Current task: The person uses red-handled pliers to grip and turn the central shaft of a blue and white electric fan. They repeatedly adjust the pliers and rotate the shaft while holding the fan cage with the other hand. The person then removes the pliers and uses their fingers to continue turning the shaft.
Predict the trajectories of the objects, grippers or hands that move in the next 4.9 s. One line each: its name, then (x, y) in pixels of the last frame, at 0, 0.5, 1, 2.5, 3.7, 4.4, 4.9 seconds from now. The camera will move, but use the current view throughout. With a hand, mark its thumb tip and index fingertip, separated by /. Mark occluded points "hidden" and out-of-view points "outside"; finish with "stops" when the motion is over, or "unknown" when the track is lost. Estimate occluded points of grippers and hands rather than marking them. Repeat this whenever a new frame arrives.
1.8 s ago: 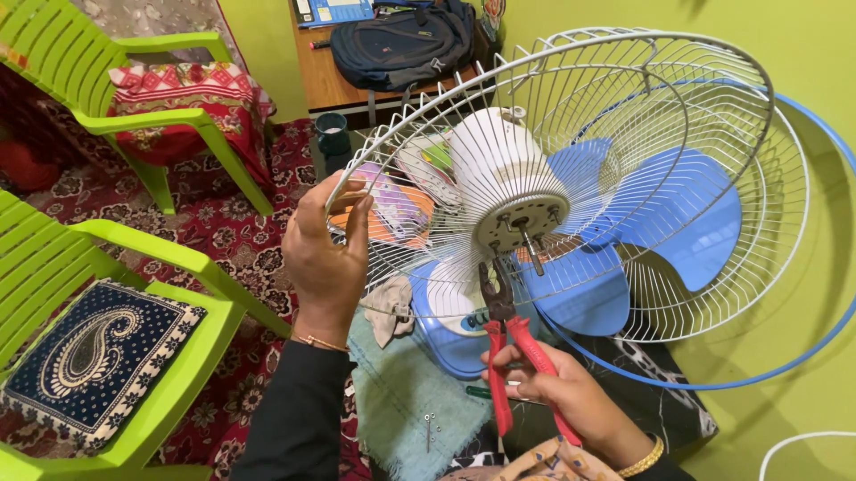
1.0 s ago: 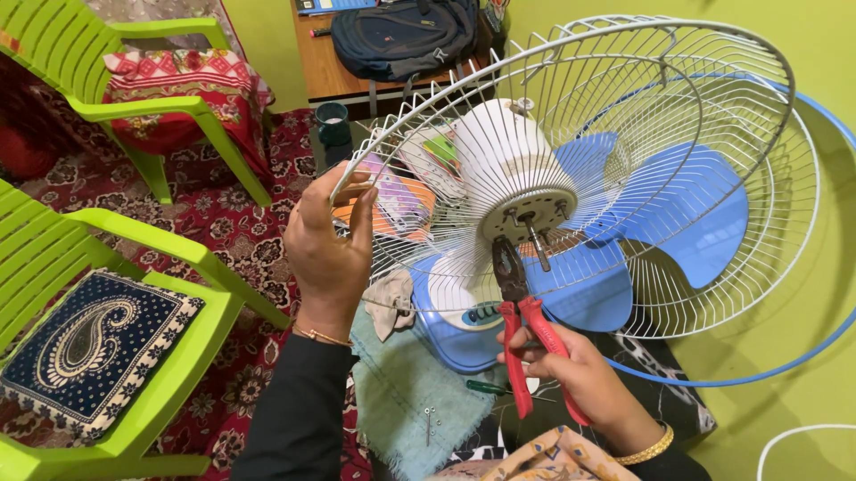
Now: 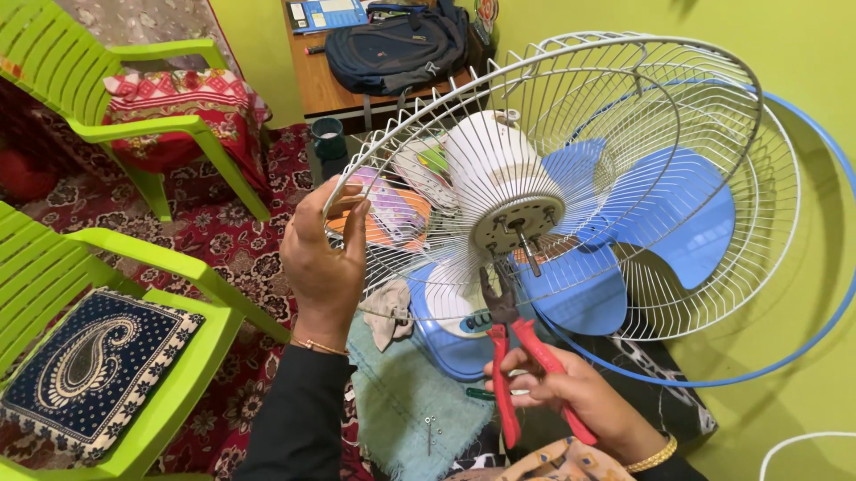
red-handled pliers: (515, 342) (517, 327) (519, 325) (518, 327) (511, 347) (511, 337) (520, 330)
right hand: (536, 388)/(503, 365) (533, 367)/(508, 350) (535, 365)/(515, 349) (530, 374)/(511, 347) (530, 406)/(491, 372) (521, 383)/(499, 360) (538, 377)/(510, 347)

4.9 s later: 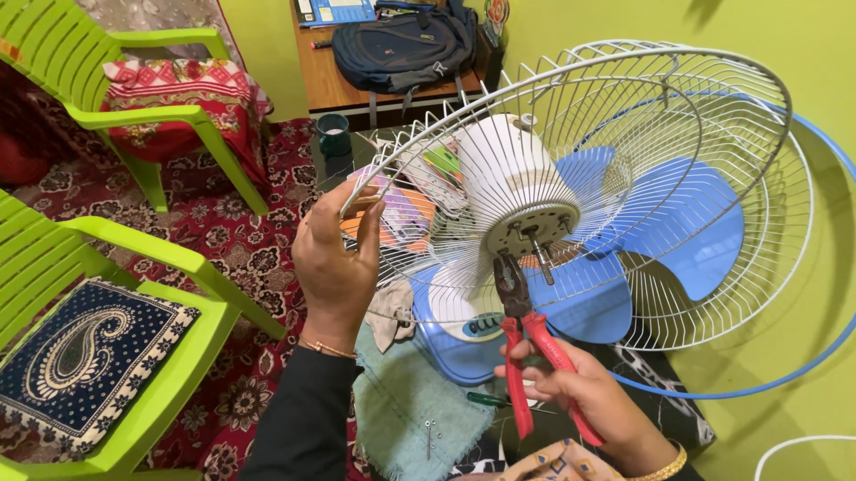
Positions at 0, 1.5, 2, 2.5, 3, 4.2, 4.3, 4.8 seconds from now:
right hand: (546, 381)/(518, 351) (544, 386)/(514, 361) (543, 375)/(514, 355) (567, 370)/(540, 352) (564, 392)/(517, 348) (557, 380)/(535, 362) (560, 375)/(541, 358) (576, 365)/(522, 338)

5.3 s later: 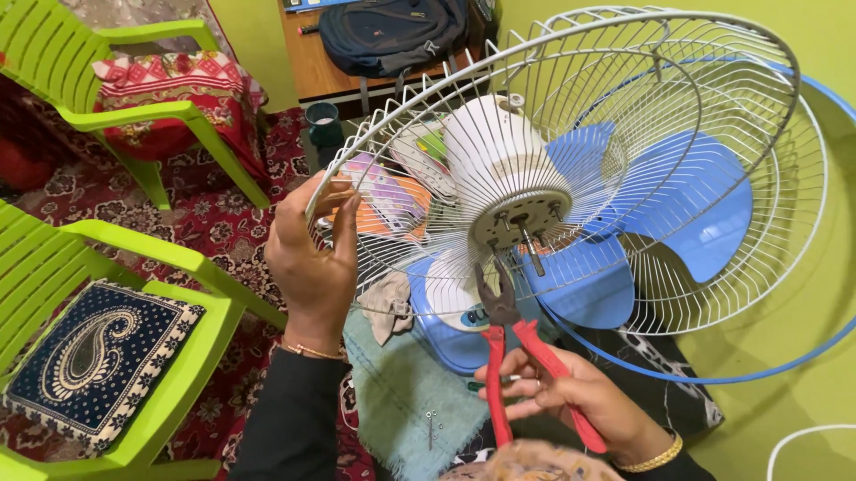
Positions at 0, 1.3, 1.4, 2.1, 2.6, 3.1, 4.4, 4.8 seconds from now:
red-handled pliers: (514, 342) (531, 328) (529, 327) (523, 337) (523, 325) (525, 324) (518, 331) (526, 326)
right hand: (543, 400)/(502, 371) (565, 373)/(515, 332) (565, 363)/(541, 346) (554, 384)/(509, 359) (550, 369)/(515, 348) (555, 371)/(523, 345) (535, 376)/(509, 356) (550, 370)/(528, 355)

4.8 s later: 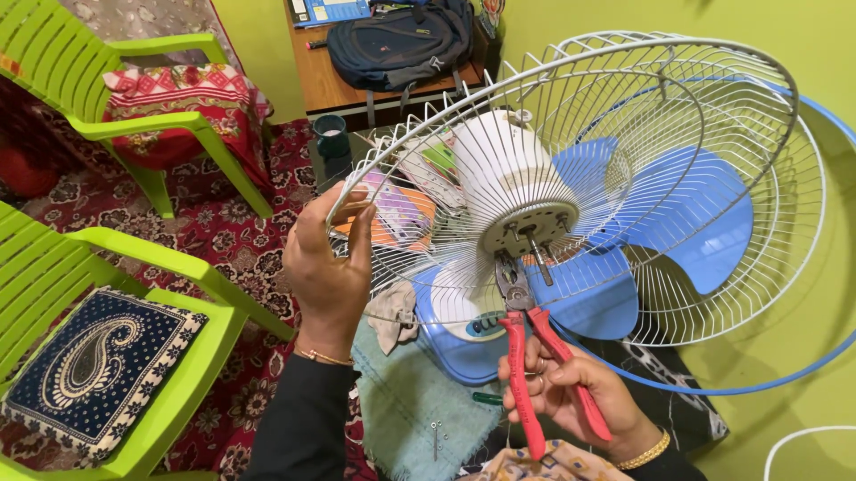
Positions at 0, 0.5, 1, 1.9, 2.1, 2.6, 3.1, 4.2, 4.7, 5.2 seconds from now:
right hand: (555, 374)/(533, 360) (550, 374)/(537, 365) (571, 368)/(525, 341) (547, 371)/(520, 358) (550, 371)/(527, 359) (549, 368)/(529, 359) (558, 363)/(548, 355) (561, 371)/(537, 359) stops

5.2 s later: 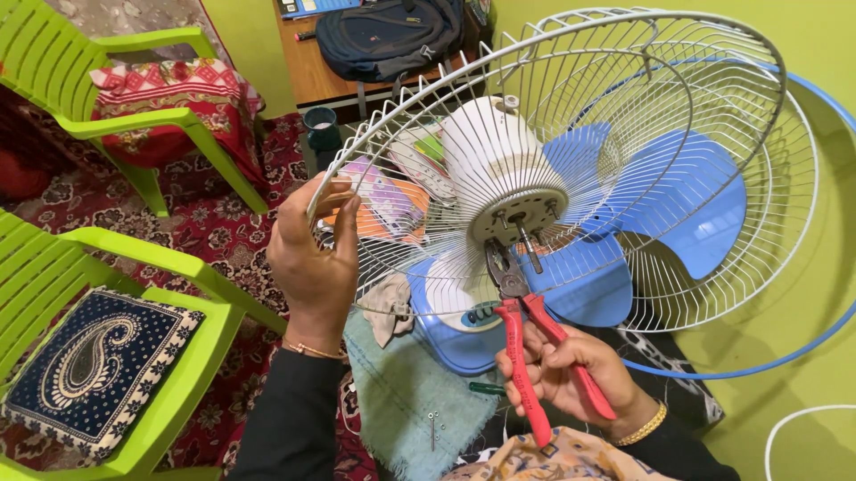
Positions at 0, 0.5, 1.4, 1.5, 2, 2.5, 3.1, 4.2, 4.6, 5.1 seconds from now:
red-handled pliers: (527, 319) (532, 324) (525, 323) (526, 324) (533, 327) (531, 331) (535, 320) (514, 402) (490, 418) (485, 413)
white wire rear fan cage: (546, 166) (553, 167) (547, 162) (549, 161) (558, 162) (552, 172) (553, 166) (529, 194) stops
left hand: (358, 197)/(328, 177) (361, 198)/(331, 180) (355, 199)/(324, 181) (359, 198)/(328, 182) (364, 202)/(333, 180) (364, 202)/(336, 181) (362, 203)/(333, 182) (374, 303)/(326, 290) (435, 417)/(438, 413) (430, 420)/(434, 417)
right hand: (553, 359)/(535, 348) (558, 360)/(530, 343) (552, 363)/(517, 339) (554, 365)/(503, 329) (567, 351)/(549, 342) (552, 365)/(524, 351) (553, 360)/(554, 348) (530, 442)/(515, 418) (500, 449)/(499, 420) (487, 444)/(494, 414)

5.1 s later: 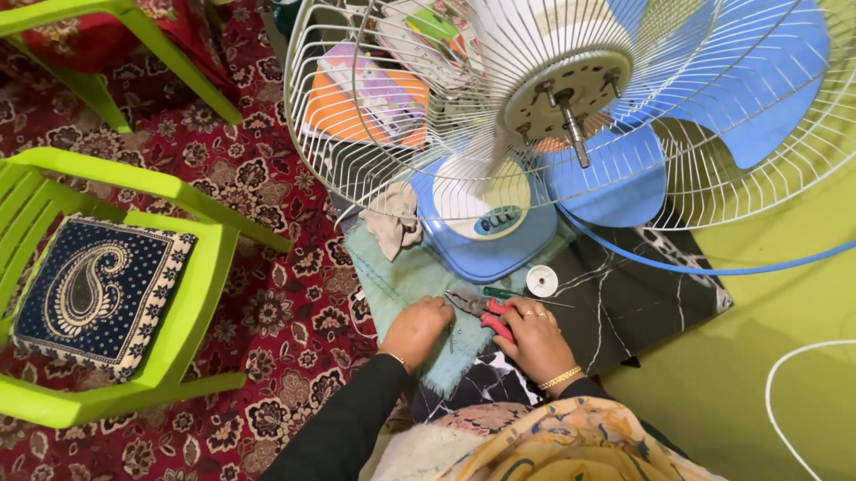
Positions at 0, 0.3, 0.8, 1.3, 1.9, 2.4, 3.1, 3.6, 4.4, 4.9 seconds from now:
white wire rear fan cage: (568, 53) (568, 53) (568, 53) (568, 53) (609, 30) (612, 24) (611, 34) (601, 32) stops
small metal nut: hidden hidden (469, 289) (568, 205) (629, 86) (627, 82) (630, 81) (627, 76) (635, 81) (627, 76)
left hand: (439, 325)/(442, 321) (443, 321)/(442, 318) (466, 292)/(467, 284) (542, 222)/(542, 204) (547, 174)/(596, 116) (558, 182)/(597, 117) (560, 190)/(598, 121) stops
right hand: (497, 342)/(503, 315) (487, 318)/(493, 305) (481, 304)/(478, 286) (574, 219)/(582, 204) (627, 97)/(644, 81) (623, 97)/(639, 85) (627, 92)/(644, 84) (626, 87)/(641, 91) (644, 82)/(629, 100) (623, 85)/(630, 96)

